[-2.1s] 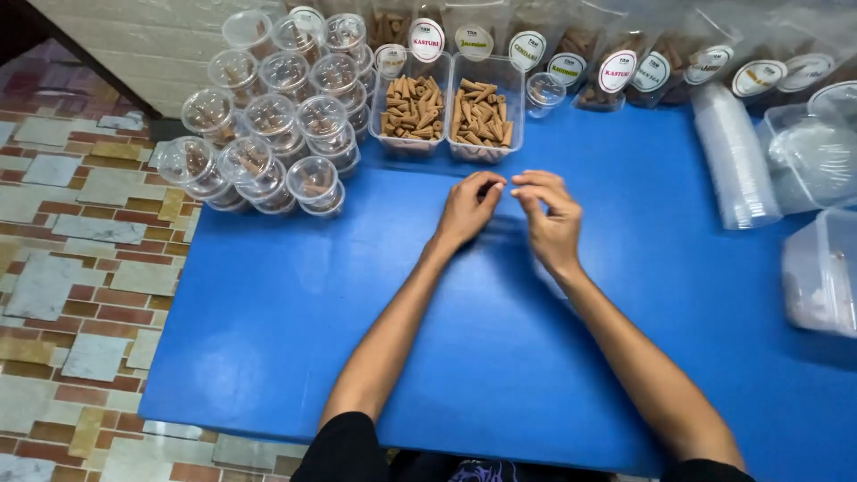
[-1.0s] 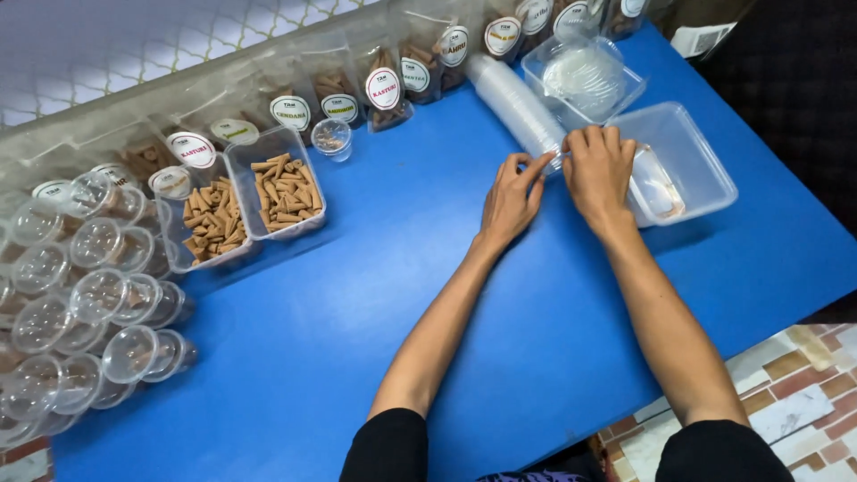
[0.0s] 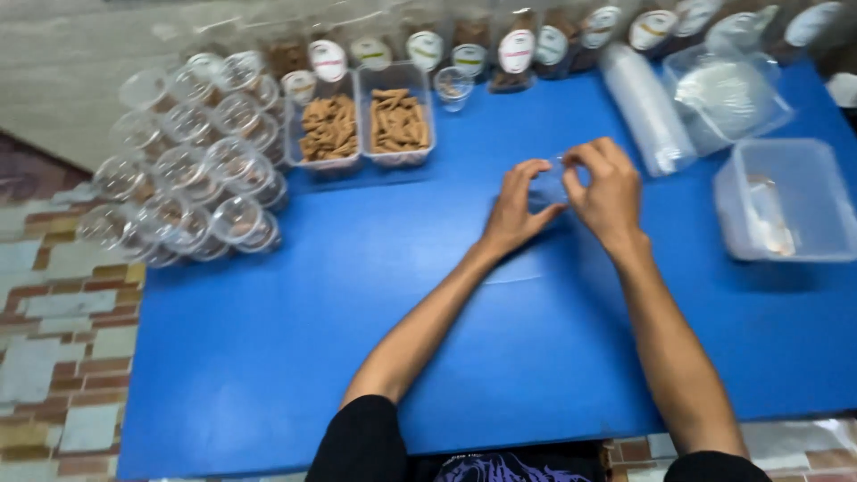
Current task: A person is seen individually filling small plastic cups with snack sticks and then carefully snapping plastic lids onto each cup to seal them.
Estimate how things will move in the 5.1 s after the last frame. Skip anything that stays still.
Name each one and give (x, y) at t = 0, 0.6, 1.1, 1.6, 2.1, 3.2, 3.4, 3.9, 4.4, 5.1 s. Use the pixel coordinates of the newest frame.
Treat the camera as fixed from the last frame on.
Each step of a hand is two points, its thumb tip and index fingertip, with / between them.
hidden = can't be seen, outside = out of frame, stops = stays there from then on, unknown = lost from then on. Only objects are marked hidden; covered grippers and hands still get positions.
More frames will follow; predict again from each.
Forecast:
small clear plastic cup: (550, 185) (390, 181) (389, 183) (389, 179) (386, 179) (383, 183) stops
brown cone-shaped stick: hidden hidden hidden hidden hidden (373, 153) (374, 175) hidden hidden (369, 185)
left hand: (564, 205)/(551, 165) (396, 201)/(377, 172) (393, 203)/(375, 174) (393, 200)/(374, 172) (389, 199)/(371, 170) stops
right hand: (571, 169)/(566, 164) (397, 181)/(400, 169) (393, 183)/(403, 173) (398, 100)/(388, 100) (387, 100)/(383, 97) (373, 154)/(363, 146) (381, 179)/(370, 170) (383, 186)/(376, 176) (383, 186)/(376, 178) (365, 153)/(354, 148)

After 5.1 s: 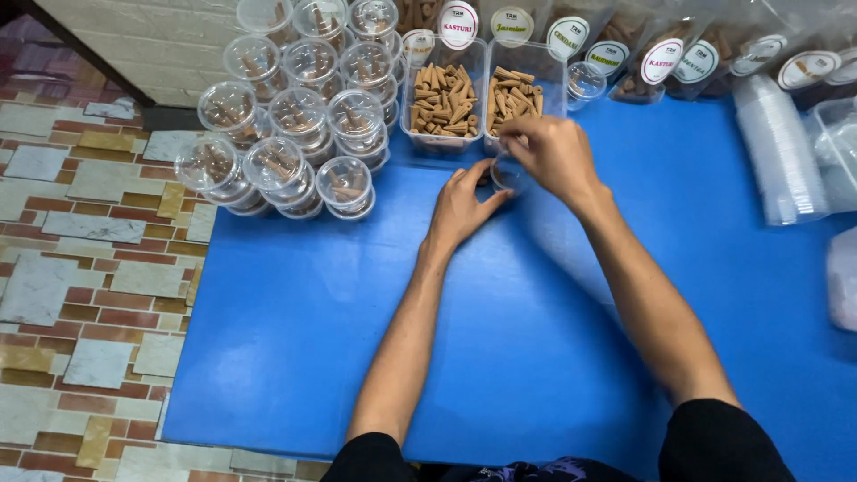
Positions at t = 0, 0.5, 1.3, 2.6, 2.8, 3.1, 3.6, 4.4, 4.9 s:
brown cone-shaped stick: hidden hidden (514, 76) (507, 157) (506, 169) stops
right hand: (507, 141)/(500, 133) (511, 81)/(500, 76) (515, 78)/(516, 70) (510, 168)/(513, 164) (512, 164)/(515, 160) (533, 85)/(532, 84) (504, 70)/(500, 66) (512, 69)/(510, 66) (520, 155)/(512, 153)

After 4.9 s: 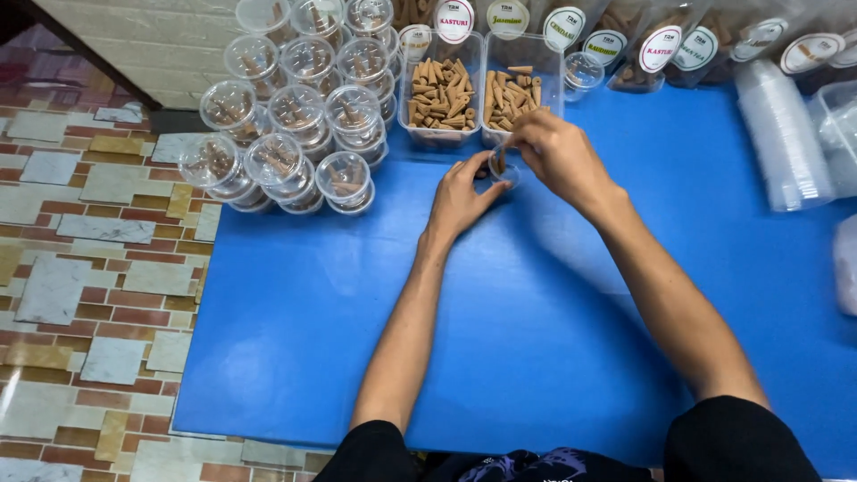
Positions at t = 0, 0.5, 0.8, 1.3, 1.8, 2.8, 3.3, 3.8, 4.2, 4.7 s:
brown cone-shaped stick: (501, 157) (512, 165) stops
brown cone-shaped stick: hidden hidden hidden hidden hidden (513, 139) (515, 148) (517, 156) (518, 162) (521, 163)
right hand: (521, 146)/(513, 144) (531, 156)/(526, 164) (532, 158)/(527, 166) (528, 132)/(526, 135) (529, 78)/(529, 77) (521, 138)/(518, 132) (514, 171)/(523, 165) (516, 172)/(523, 168) (546, 169)/(541, 156) (512, 190)/(527, 156)

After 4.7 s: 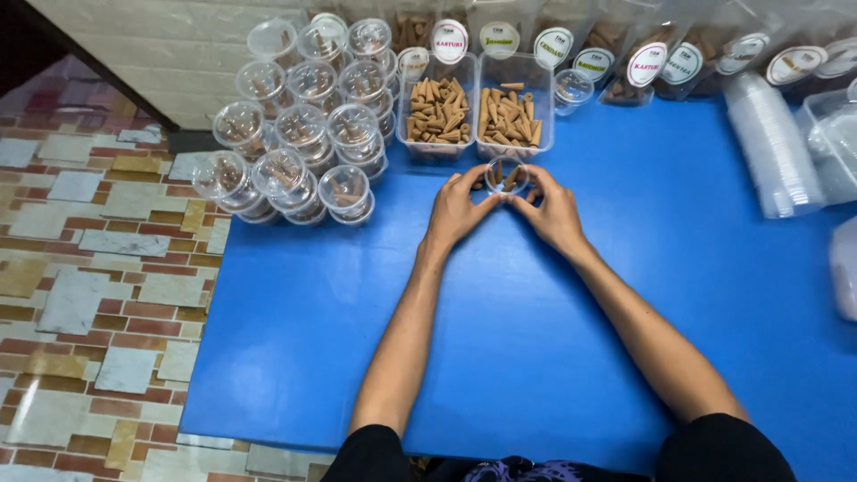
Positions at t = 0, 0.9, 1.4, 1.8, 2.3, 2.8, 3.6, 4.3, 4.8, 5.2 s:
small clear plastic cup: (505, 177) (756, 213) (802, 210) (807, 211) (806, 209) (733, 197) (571, 193) (577, 198) (586, 203) (586, 203)
clear round plastic lid: hidden hidden hidden hidden hidden (765, 162) (578, 173) (606, 167) (570, 193) (566, 188)
brown cone-shaped stick: (491, 178) (712, 205) (748, 206) (749, 206) (750, 203) (680, 191) (541, 193) (548, 203) hidden hidden
brown cone-shaped stick: (498, 171) (723, 204) (758, 206) (759, 206) (759, 204) (691, 189) (549, 186) (552, 196) hidden hidden
brown cone-shaped stick: (509, 181) (730, 216) (765, 218) (765, 219) (766, 217) (699, 202) (559, 195) (564, 206) hidden hidden
brown cone-shaped stick: (516, 174) (739, 213) (777, 215) (777, 215) (775, 213) (708, 197) (564, 188) (563, 194) hidden hidden
left hand: (500, 199)/(489, 168) (713, 230)/(714, 197) (744, 232)/(750, 197) (749, 233)/(749, 200) (750, 231)/(751, 197) (683, 217)/(683, 182) (552, 214)/(540, 179) (559, 218)/(552, 171) (561, 200)/(561, 172) (557, 193)/(558, 184)
right hand: (508, 200)/(521, 167) (713, 235)/(743, 210) (748, 237)/(779, 213) outside outside (767, 181)/(782, 166) (589, 188)/(597, 177) (627, 177)/(637, 173) (600, 189)/(596, 181) (595, 199)/(591, 176)

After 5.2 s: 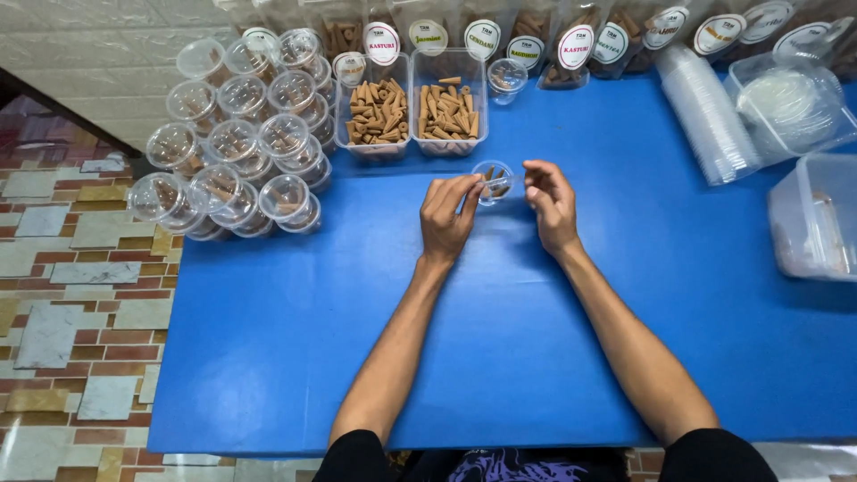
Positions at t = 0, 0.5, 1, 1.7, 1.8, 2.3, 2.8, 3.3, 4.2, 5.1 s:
clear round plastic lid: (491, 179) (487, 181) (490, 178) (490, 179) (490, 179) (490, 180) (491, 175) (491, 174) (490, 173) (546, 156)
left hand: (484, 185)/(483, 176) (485, 183)/(488, 172) (485, 184)/(491, 176) (480, 186)/(485, 176) (483, 188)/(484, 181) (477, 183)/(475, 186) (479, 189)/(472, 195) (473, 187)/(465, 202) (482, 179)/(479, 185) (498, 200)/(481, 161)
right hand: (529, 187)/(525, 165) (488, 186)/(492, 169) (493, 184)/(493, 177) (497, 184)/(490, 168) (492, 188)/(485, 178) (498, 179)/(498, 171) (497, 184)/(488, 174) (500, 178)/(496, 170) (491, 179)/(491, 172) (564, 158)/(567, 142)

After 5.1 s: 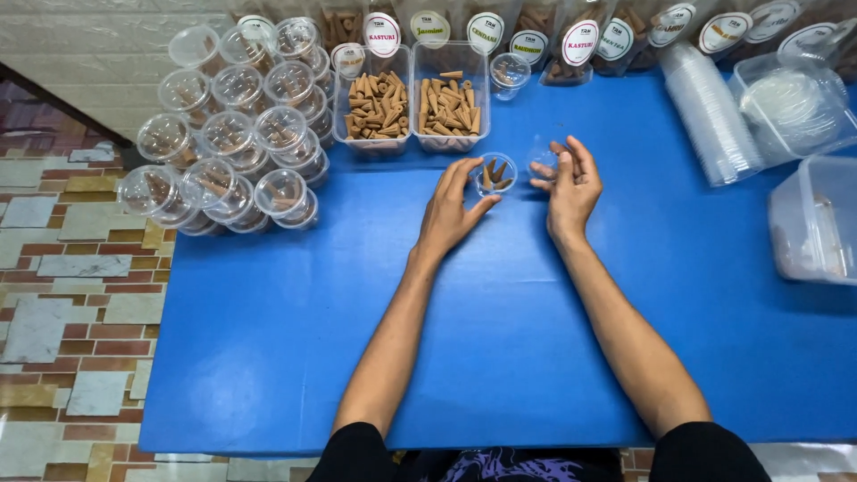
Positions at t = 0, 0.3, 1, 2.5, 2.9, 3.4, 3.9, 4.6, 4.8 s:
clear round plastic lid: (548, 153) (541, 159) (499, 171) stops
left hand: (499, 197)/(482, 157) (499, 198)/(486, 172) (497, 200)/(477, 153) (492, 199)/(478, 166) (488, 195)/(478, 166) (486, 189)/(484, 175) stops
right hand: (567, 155)/(569, 139) (550, 160)/(560, 135) (506, 179)/(506, 156) (492, 196)/(486, 175) (493, 196)/(486, 175) (493, 191)/(490, 175) (494, 188)/(491, 175) stops

